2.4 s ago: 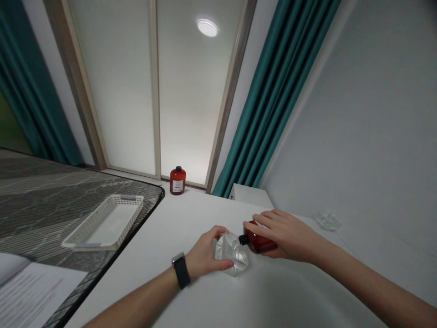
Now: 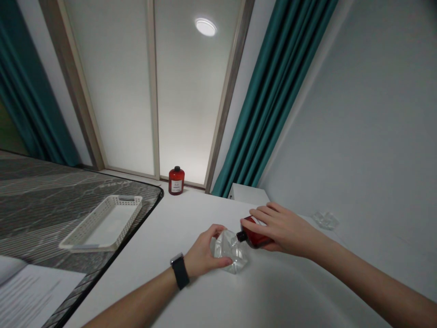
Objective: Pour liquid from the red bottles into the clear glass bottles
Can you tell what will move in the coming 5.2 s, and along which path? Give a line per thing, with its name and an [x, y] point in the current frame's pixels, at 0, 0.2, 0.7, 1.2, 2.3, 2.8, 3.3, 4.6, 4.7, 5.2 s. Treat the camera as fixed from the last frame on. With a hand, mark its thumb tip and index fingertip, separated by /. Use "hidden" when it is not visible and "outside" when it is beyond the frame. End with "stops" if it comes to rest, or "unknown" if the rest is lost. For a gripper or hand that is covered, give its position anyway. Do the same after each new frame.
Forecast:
clear square glass bottle: [229, 250] [229, 250] [229, 249] [229, 250] [230, 248] [228, 239] [228, 238] [234, 251] [235, 252] [230, 254]
left hand: [231, 262]/[227, 234] [231, 262]/[227, 233] [231, 261]/[227, 233] [231, 262]/[227, 232] [232, 261]/[228, 232] [229, 250]/[222, 223] [228, 248]/[221, 222] [235, 271]/[230, 236] [235, 270]/[230, 237] [225, 271]/[225, 242]
right hand: [260, 244]/[243, 224] [260, 243]/[243, 224] [260, 242]/[242, 223] [261, 241]/[241, 222] [259, 249]/[243, 218] [255, 234]/[258, 213] [249, 234]/[258, 215] [241, 271]/[242, 238] [241, 271]/[242, 238] [236, 272]/[236, 241]

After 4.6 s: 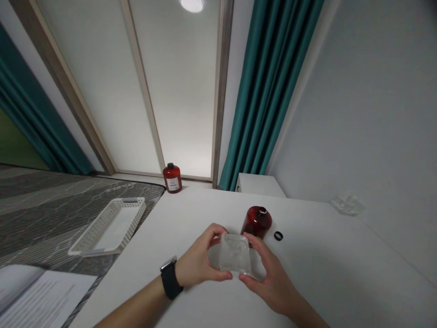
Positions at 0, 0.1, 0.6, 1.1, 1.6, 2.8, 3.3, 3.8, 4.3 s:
clear square glass bottle: [234, 254] [235, 255] [230, 256] [229, 254] [223, 246] [221, 238] [225, 243] stops
left hand: [234, 280]/[228, 237] [234, 279]/[228, 238] [226, 276]/[225, 242] [222, 277]/[223, 241] [215, 260]/[220, 233] [213, 256]/[215, 226] [215, 274]/[217, 246] [219, 256]/[221, 224] [221, 254]/[224, 227]
right hand: [244, 274]/[243, 237] [244, 274]/[243, 237] [239, 275]/[238, 240] [237, 272]/[237, 237] [245, 263]/[239, 240] [245, 261]/[236, 247] [246, 260]/[237, 244] [249, 258]/[240, 247] [267, 238]/[270, 233]

